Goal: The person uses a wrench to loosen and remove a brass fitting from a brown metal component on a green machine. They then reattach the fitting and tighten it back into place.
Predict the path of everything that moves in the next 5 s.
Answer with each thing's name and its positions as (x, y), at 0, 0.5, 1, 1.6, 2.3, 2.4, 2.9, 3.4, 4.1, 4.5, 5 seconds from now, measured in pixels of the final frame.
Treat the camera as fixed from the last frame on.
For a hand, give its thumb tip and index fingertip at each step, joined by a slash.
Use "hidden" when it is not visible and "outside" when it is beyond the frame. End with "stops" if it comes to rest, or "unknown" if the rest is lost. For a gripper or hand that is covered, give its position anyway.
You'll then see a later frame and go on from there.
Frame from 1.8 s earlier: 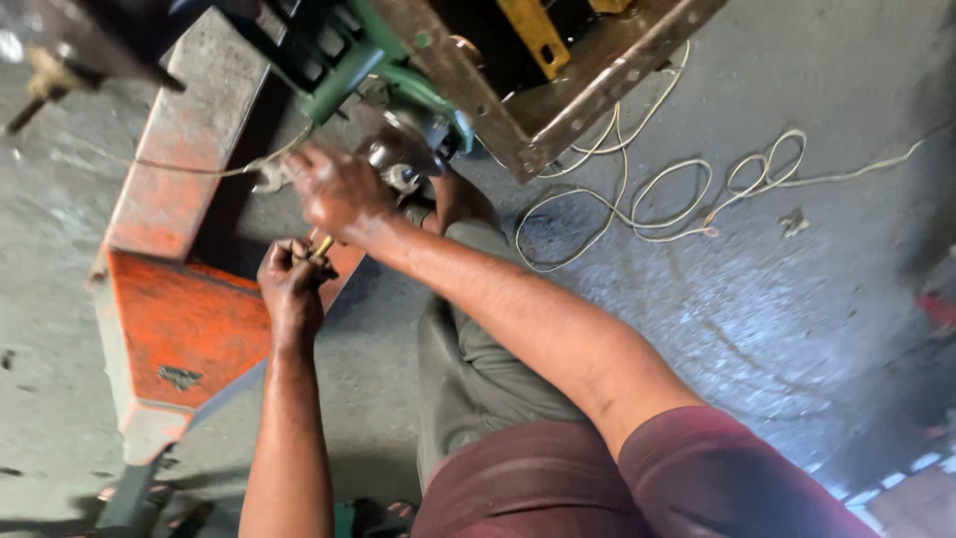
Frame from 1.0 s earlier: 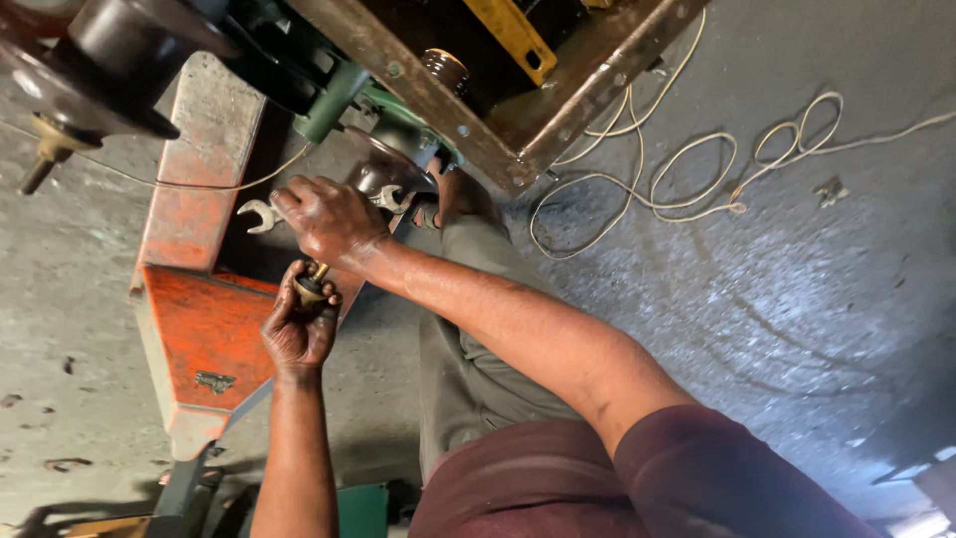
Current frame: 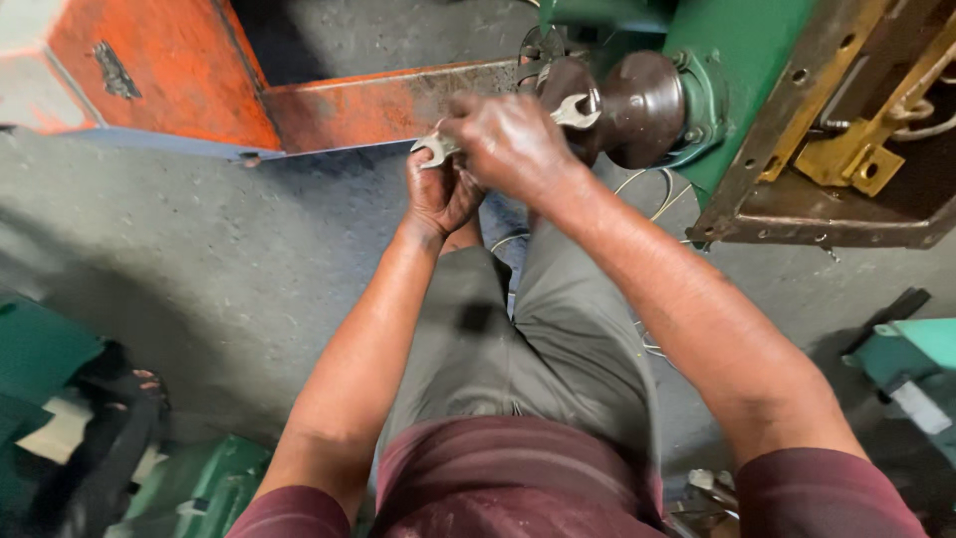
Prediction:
steel open-end wrench: (505, 130) (512, 124) (515, 120) (512, 129) (583, 112) (597, 101) (594, 77) (597, 69) (580, 106) (530, 106) (538, 112)
brass cap fitting: hidden hidden hidden hidden (302, 157) (223, 195) (444, 183) (443, 179) (442, 173) (370, 145) (304, 24)
threaded brass rod: (501, 131) (501, 131) (501, 131) (501, 131) (501, 131) (501, 131) (501, 131) (528, 136) hidden hidden hidden
left hand: (431, 123)/(470, 94) (436, 90)/(483, 80) (431, 101)/(482, 96) (445, 107)/(473, 102) (316, 127)/(326, 123) (222, 152)/(234, 156) (449, 148)/(452, 137) (533, 110)/(518, 113) (461, 122)/(458, 135) (391, 106)/(398, 123) outside
right hand: (464, 146)/(445, 129) (482, 149)/(457, 132) (484, 152)/(467, 129) (480, 163)/(461, 140) (575, 117)/(580, 95) (578, 97)/(585, 90) (586, 79)/(599, 77) (584, 64)/(598, 77) (554, 94)/(570, 66) (513, 95)/(532, 83) (502, 93)/(523, 70)

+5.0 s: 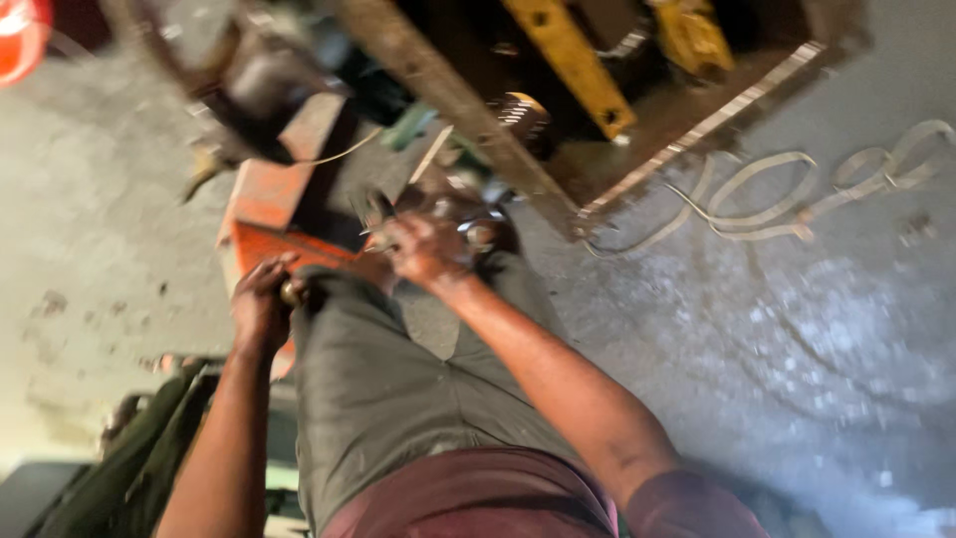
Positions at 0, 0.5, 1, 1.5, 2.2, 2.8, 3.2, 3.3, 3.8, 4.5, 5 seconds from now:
steel open-end wrench: (418, 232) (413, 237) (331, 250) (217, 216) (149, 139) (316, 166) (312, 265) (264, 252) (234, 224) (229, 209) (243, 126)
brass cap fitting: (293, 291) (241, 240) hidden hidden (247, 235) (221, 237) (209, 244) (236, 243) (250, 226) (244, 229) (264, 232)
small brass nut: (204, 169) (204, 169) (204, 169) (191, 170) (208, 171) (348, 163) (242, 168) (242, 168) (220, 169) (226, 167) (331, 162)
left hand: (277, 264)/(292, 255) (203, 202)/(227, 192) (219, 193)/(246, 194) (211, 190)/(240, 196) (225, 191)/(262, 194) (186, 213)/(208, 212) (183, 210)/(203, 206) (218, 205)/(241, 201) (230, 185)/(264, 198) (225, 184)/(259, 186) (241, 181)/(275, 207)
right hand: (388, 246)/(384, 228) (411, 237)/(411, 225) (295, 241)/(326, 235) (207, 242)/(240, 210) (105, 119)/(137, 120) (280, 171)/(289, 168) (297, 271)/(307, 261) (242, 262)/(262, 250) (233, 246)/(249, 221) (224, 224)/(238, 209) (191, 117)/(229, 109)

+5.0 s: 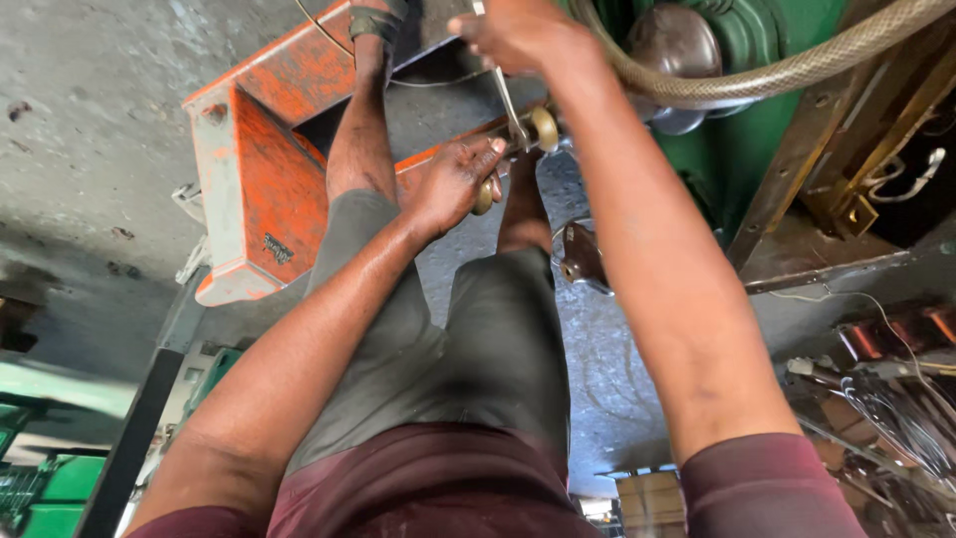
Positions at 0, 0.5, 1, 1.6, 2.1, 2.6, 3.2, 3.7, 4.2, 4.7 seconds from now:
steel open-end wrench: (497, 72) (551, 139) (547, 148) (571, 73) (555, 114) (543, 126) (538, 112) (555, 90) (570, 61) (545, 111)
brass cap fitting: (484, 196) (469, 184) (461, 194) stops
left hand: (501, 140)/(501, 174) (496, 142)/(501, 151) (480, 157)/(487, 169) (479, 154)/(490, 166) (481, 154)/(498, 154) (483, 153)/(500, 149) (482, 150)/(496, 155) (481, 150)/(502, 149) (483, 153)/(508, 140) (482, 162)/(505, 145)
right hand: (452, 30)/(484, 41) (518, 137)/(522, 98) (518, 157)/(505, 138) (527, 119)/(522, 86) (522, 122)/(507, 98) (514, 126)/(512, 101) (517, 107)/(514, 92) (522, 101)/(516, 92) (520, 126)/(513, 110) (519, 126)/(521, 112)

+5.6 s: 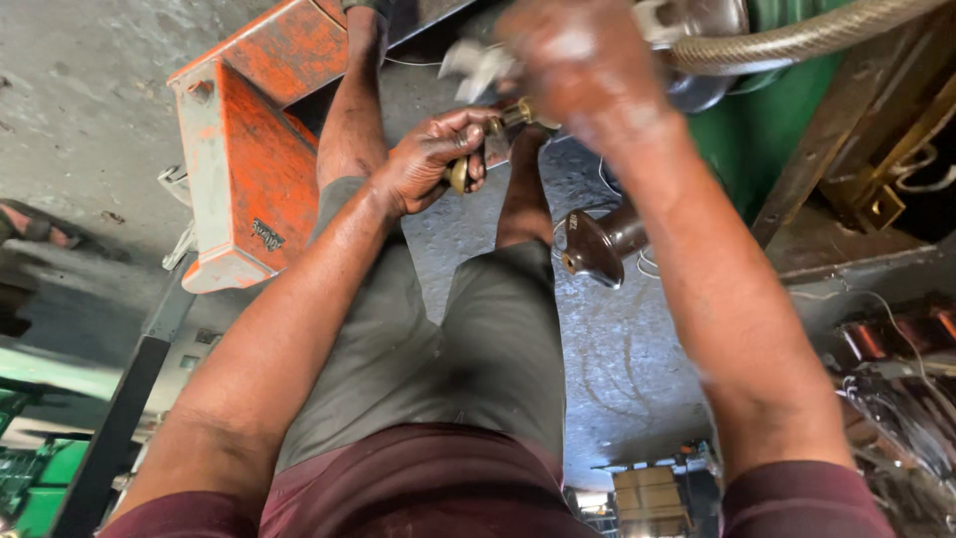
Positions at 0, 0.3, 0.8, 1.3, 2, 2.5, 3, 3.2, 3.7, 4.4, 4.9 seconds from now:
steel open-end wrench: (560, 45) (556, 34) (538, 76) (515, 103) (566, 185) (611, 274) (595, 267) (588, 263) (568, 236) (551, 209) (544, 182)
brass cap fitting: (459, 175) (458, 175) (455, 174) (457, 172) (429, 149) hidden hidden hidden hidden (477, 155) (485, 141)
small brass nut: (523, 111) (526, 109) hidden hidden (476, 129) hidden hidden hidden hidden hidden hidden
left hand: (478, 129)/(497, 124) (476, 129)/(494, 125) (476, 133)/(483, 132) (473, 133)/(478, 135) (423, 108)/(437, 121) (432, 7)/(463, 62) outside/(472, 35) (477, 39)/(468, 79) (519, 115)/(488, 113) (476, 81)/(480, 132) (527, 78)/(511, 122)
right hand: (504, 99)/(507, 79) (508, 90)/(492, 82) (509, 93)/(500, 86) (486, 112)/(488, 88) (530, 191)/(542, 175) (579, 264)/(597, 288) (566, 270)/(578, 276) (557, 261)/(579, 278) (538, 239)/(557, 243) (522, 216)/(551, 235) (513, 186)/(523, 188)

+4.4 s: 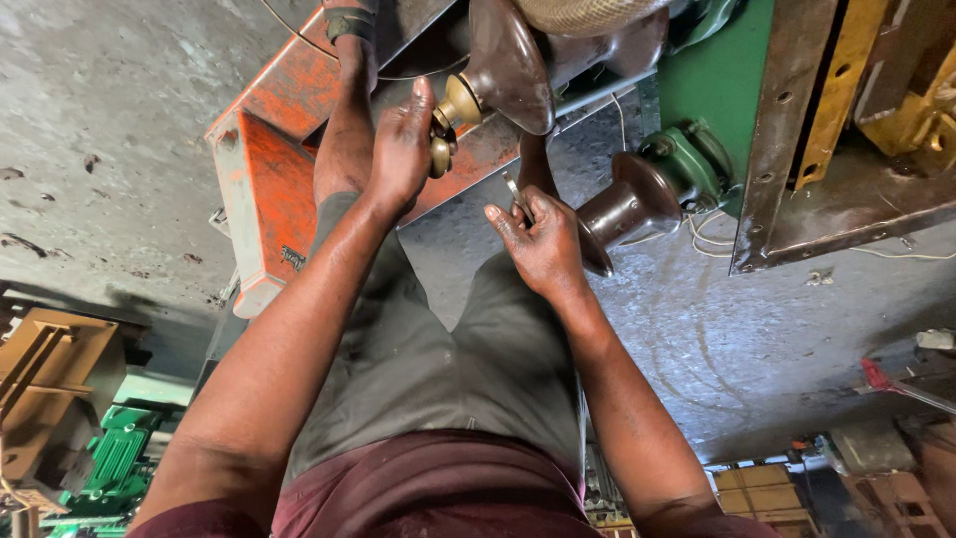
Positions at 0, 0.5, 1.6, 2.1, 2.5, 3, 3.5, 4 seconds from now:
steel open-end wrench: (518, 199) (506, 172) (474, 157) (477, 162) (476, 163) stops
brass cap fitting: (462, 100) (465, 101) (437, 122) (436, 119) (430, 130) hidden hidden hidden
left hand: (419, 82)/(441, 132) (456, 69)/(461, 117) (457, 103)/(476, 108) (454, 79)/(481, 114) (453, 86)/(473, 121) stops
right hand: (488, 210)/(523, 225) (473, 181)/(487, 182) (442, 162)/(416, 130) (444, 160)/(421, 131) (440, 162)/(417, 140) (443, 157)/(421, 133) (439, 159)/(418, 135) (433, 162)/(419, 139)

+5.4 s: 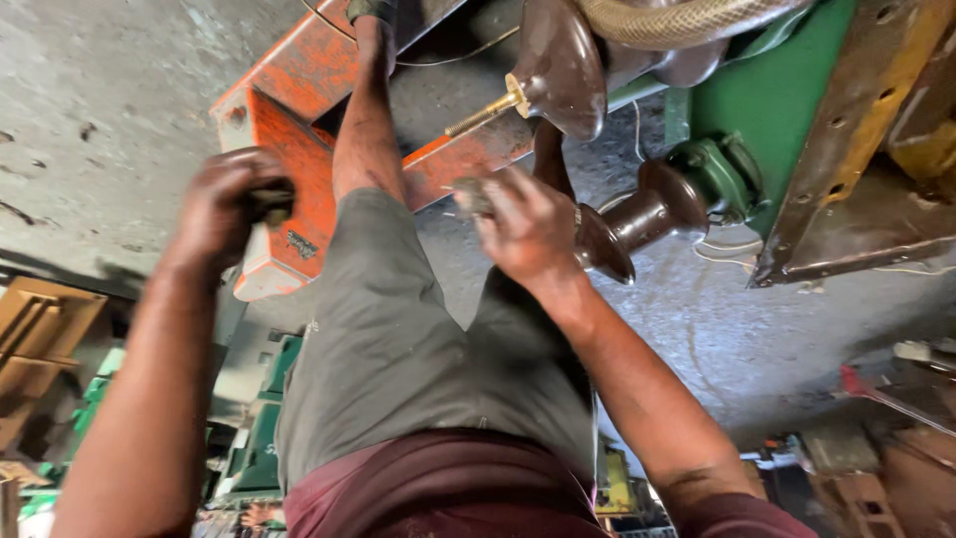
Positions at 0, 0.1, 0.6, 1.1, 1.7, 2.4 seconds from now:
steel open-end wrench: (500, 202) (490, 206) (466, 181) outside outside hidden
brass cap fitting: (272, 209) (343, 218) (337, 218) (312, 202) (233, 182) (243, 174)
brass cap fitting: (273, 194) (346, 202) (337, 199) (308, 178) (221, 159) (231, 151)
left hand: (262, 177)/(278, 189) (336, 187)/(347, 197) (330, 172)/(350, 194) (292, 138)/(319, 168) (197, 124)/(232, 149) (205, 115)/(242, 137)
right hand: (481, 208)/(471, 166) (457, 211)/(439, 145) (447, 194)/(468, 124) outside outside outside

